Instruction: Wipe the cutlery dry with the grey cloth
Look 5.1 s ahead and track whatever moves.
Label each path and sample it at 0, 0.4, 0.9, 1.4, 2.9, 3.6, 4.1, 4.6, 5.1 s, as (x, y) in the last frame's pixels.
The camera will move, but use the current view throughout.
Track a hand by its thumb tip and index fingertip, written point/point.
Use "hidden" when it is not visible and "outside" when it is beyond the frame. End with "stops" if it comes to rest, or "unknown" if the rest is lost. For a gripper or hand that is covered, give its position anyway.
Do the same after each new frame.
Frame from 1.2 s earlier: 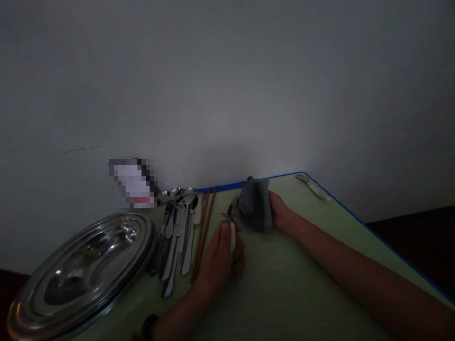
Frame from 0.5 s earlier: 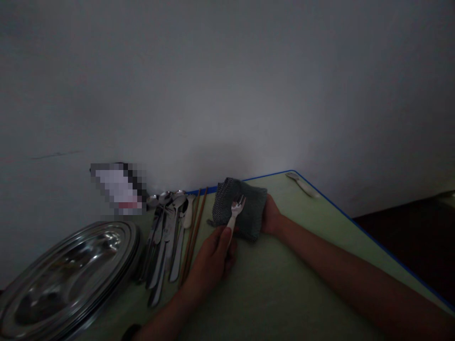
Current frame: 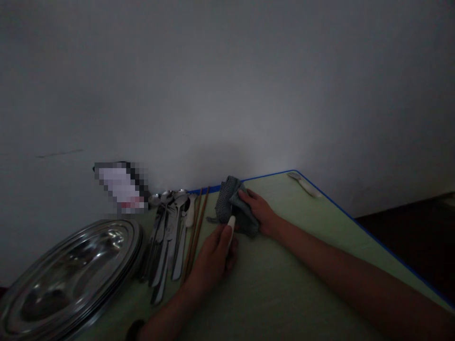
grey cloth: (235, 206) (237, 200) (229, 201) (237, 196) (232, 201) (236, 201) (234, 201) (235, 204) (235, 204)
white-handled fork: (231, 227) (235, 221) (231, 229) (240, 218) (230, 226) (233, 226) (230, 220) (232, 223) (225, 214)
left hand: (233, 227)/(235, 241) (235, 227)/(236, 245) (235, 229)/(238, 240) (245, 242)/(246, 257) (234, 232)/(236, 251) (237, 238)/(238, 254) (233, 233)/(236, 249) (236, 235)/(239, 246) (230, 233)/(235, 243)
right hand: (239, 191)/(235, 192) (244, 191)/(235, 187) (231, 208)/(227, 205) (243, 188)/(235, 194) (234, 203)/(231, 198) (241, 189)/(235, 194) (245, 195)/(240, 194) (236, 197)/(233, 197) (243, 197)/(236, 196)

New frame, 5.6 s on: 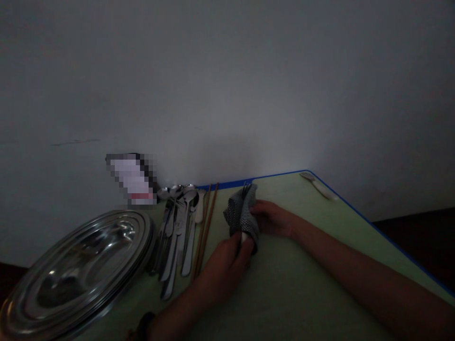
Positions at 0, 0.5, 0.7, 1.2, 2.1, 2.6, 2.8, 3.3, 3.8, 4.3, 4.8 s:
grey cloth: (242, 214) (242, 208) (239, 208) (249, 203) (249, 200) (251, 209) (251, 208) (248, 206) (256, 199) (252, 213) (249, 218)
white-handled fork: (245, 224) (243, 220) (240, 221) (249, 227) (247, 215) (249, 225) (249, 224) (246, 225) (247, 218) (233, 204) (261, 190)
left hand: (252, 238)/(250, 255) (250, 235)/(251, 243) (246, 230)/(247, 240) (253, 237)/(253, 247) (247, 230)/(247, 245) (253, 243)/(251, 252) (253, 243)/(251, 253) (250, 241)/(245, 260) (246, 233)/(244, 253) (236, 229)/(238, 240) (254, 244)/(253, 240)
right hand: (247, 212)/(241, 209) (244, 196)/(238, 206) (242, 201)/(236, 207) (246, 197)/(243, 198) (256, 187)/(247, 190) (248, 198)/(242, 200) (251, 191)/(243, 198) (246, 196)/(243, 198) (260, 182)/(251, 186) (250, 193)/(244, 183) (259, 183)/(254, 188)

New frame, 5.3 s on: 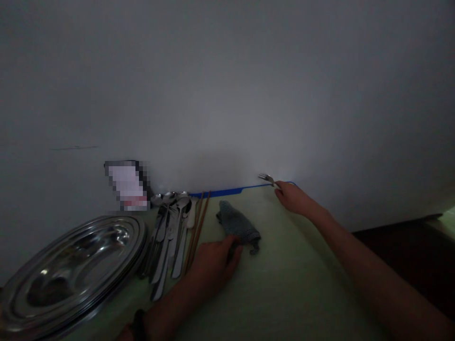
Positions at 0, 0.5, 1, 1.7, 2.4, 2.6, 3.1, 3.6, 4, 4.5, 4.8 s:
grey cloth: (238, 224) (238, 224) (238, 224) (238, 224) (238, 224) (238, 224) (237, 223) (231, 206) (229, 206) (228, 200) (236, 208)
white-handled fork: (274, 184) (283, 204) (285, 200) (292, 193) (294, 191) (293, 191) (296, 197) stops
white-handled fork: (191, 214) (191, 214) (191, 214) (191, 214) (191, 214) (191, 214) (191, 214) (191, 214) (200, 213) (197, 211) (214, 225)
left hand: (240, 249)/(241, 245) (239, 249)/(240, 245) (238, 250)/(240, 244) (238, 249)/(241, 244) (238, 250)/(240, 243) (239, 250)/(240, 243) (224, 236)/(224, 232) (219, 243)/(213, 223) (208, 230)/(206, 227) (204, 226)/(204, 222) (221, 231)/(218, 214)
right hand: (274, 192)/(270, 189) (292, 210)/(288, 207) (286, 203)/(286, 198) (293, 195)/(294, 188) (294, 194)/(298, 188) (294, 194)/(297, 189) (245, 224)/(242, 207) (232, 212)/(235, 197) (231, 213)/(233, 198) (225, 208)/(229, 201) (241, 202)/(243, 201)

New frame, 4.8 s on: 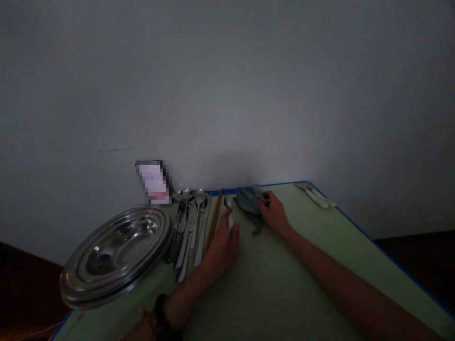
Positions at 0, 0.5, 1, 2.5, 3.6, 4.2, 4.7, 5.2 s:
grey cloth: (250, 204) (252, 193) (251, 202) (242, 214) (249, 204) (248, 210) (257, 203) (247, 205)
white-handled fork: (230, 217) (233, 205) (228, 202) hidden (238, 212) (242, 223) (242, 213) (244, 218)
right hand: (255, 198)/(257, 197) (262, 191)/(259, 192) (264, 192)/(263, 182) (254, 210)/(248, 211) (259, 199)/(254, 197) (250, 208)/(247, 205) (253, 195)/(245, 193) (254, 201)/(249, 201)

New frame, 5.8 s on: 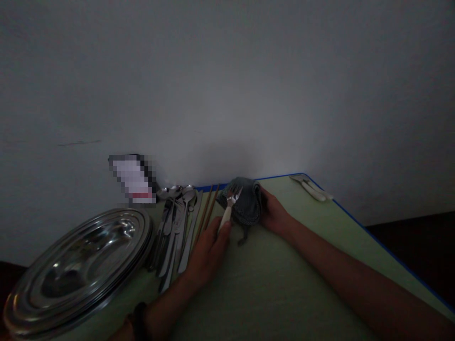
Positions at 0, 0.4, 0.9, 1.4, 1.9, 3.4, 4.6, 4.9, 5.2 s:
grey cloth: (242, 201) (250, 202) (244, 207) (238, 211) (237, 212) (237, 204) (240, 207) (243, 210) (245, 206)
white-handled fork: (228, 210) (231, 215) (233, 216) (233, 225) (233, 224) hidden (243, 224) (244, 225) (234, 220)
left hand: (228, 223)/(233, 226) (233, 226)/(237, 226) (233, 228)/(236, 232) (238, 234)/(239, 233) (237, 231)/(239, 235) unknown
right hand: (252, 186)/(241, 189) (253, 192)/(244, 196) (243, 197)/(232, 197) (239, 206)/(234, 202) (241, 197)/(235, 201) (247, 196)/(240, 198) (245, 192)/(238, 196) stops

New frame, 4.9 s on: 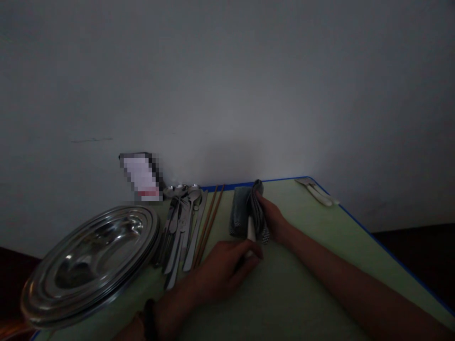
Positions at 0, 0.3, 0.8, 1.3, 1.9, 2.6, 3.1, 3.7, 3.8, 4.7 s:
white-handled fork: (251, 225) (241, 220) (250, 220) (254, 222) (248, 226) (250, 230) (251, 228) (249, 227) (244, 223) (241, 214)
left hand: (255, 259)/(262, 259) (255, 255)/(258, 252) (249, 243)/(244, 235) (251, 246)/(251, 258) (243, 232)/(245, 233) (252, 250)/(244, 247) (251, 250)/(243, 246) (250, 252)/(247, 253) (245, 245)/(247, 241) (240, 231)/(241, 244)
right hand: (253, 192)/(244, 197) (255, 193)/(245, 197) (252, 195)/(247, 192) (252, 195)/(247, 192) (247, 197)/(243, 194) (250, 207)/(243, 198) (252, 205)/(242, 199) (252, 202)/(243, 197) (253, 198)/(246, 195) (256, 192)/(246, 192)

